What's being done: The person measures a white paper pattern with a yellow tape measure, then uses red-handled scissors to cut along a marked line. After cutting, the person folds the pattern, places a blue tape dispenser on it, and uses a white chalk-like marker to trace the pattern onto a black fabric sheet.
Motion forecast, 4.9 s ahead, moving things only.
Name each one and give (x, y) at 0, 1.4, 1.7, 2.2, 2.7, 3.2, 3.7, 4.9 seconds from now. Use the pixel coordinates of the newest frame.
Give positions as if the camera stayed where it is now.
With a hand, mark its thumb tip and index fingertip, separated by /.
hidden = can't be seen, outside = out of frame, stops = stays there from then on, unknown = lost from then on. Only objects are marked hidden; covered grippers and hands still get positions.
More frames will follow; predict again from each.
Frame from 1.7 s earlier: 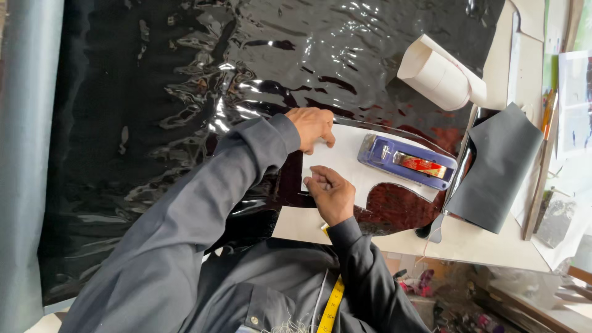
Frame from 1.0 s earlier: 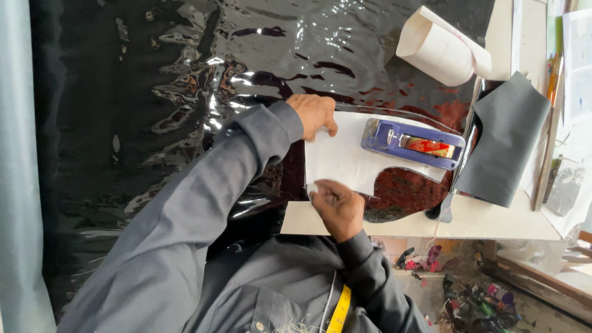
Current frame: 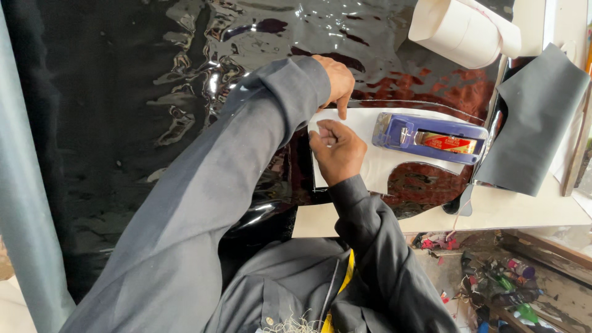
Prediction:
white tailor's chalk: (314, 127) (463, 192) (468, 175) hidden hidden hidden hidden hidden
curled white paper pattern with red lines: (462, 30) (462, 30) (462, 30) (462, 30) (462, 30) (462, 30) (493, 43) (457, 15)
left hand: (335, 118)/(325, 106) (330, 207)/(329, 206) (345, 186)/(347, 172) (312, 170)/(303, 156) (314, 160)/(289, 144) (350, 114)/(334, 91) (481, 90)/outside (449, 0)/outside
right hand: (314, 133)/(320, 124) (469, 193)/(470, 184) (474, 178)/(473, 168) (475, 178)/(473, 166) (431, 176)/(465, 118) (490, 111)/(471, 95) (559, 45)/(541, 44) (486, 72)/(494, 50)

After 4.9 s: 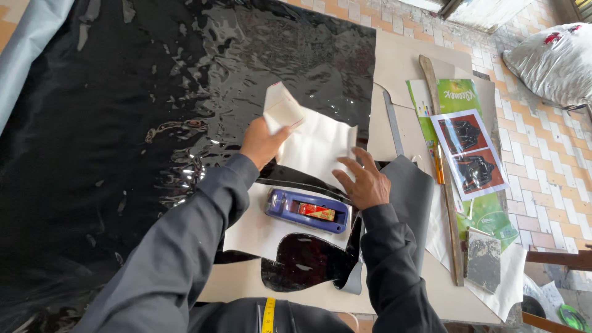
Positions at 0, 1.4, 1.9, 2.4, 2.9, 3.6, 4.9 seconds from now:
curled white paper pattern with red lines: (310, 139) (304, 166) (299, 168) (281, 171) (278, 167) (273, 170) (294, 170)
left hand: (289, 130)/(286, 121) (317, 191)/(335, 177) (306, 186)/(323, 167) (221, 174)/(233, 147) (218, 176)/(228, 146) (213, 178)/(221, 144) (228, 172)/(265, 159)
right hand: (333, 175)/(339, 161) (357, 207)/(344, 198) (354, 203)/(362, 196) (352, 205)/(360, 206) (354, 201)/(362, 203) (350, 205)/(361, 208) (358, 203)/(359, 201)

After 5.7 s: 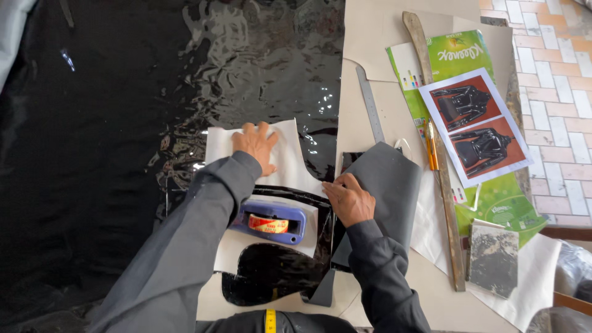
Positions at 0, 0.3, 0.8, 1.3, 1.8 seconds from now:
left hand: (270, 168)/(274, 135) (295, 176)/(291, 133) (307, 190)/(292, 127) (306, 189)/(287, 125) (304, 190)/(284, 127)
right hand: (324, 190)/(325, 184) (326, 190)/(326, 183) (321, 188)/(320, 182) (335, 179)/(332, 170) (329, 193)/(331, 181)

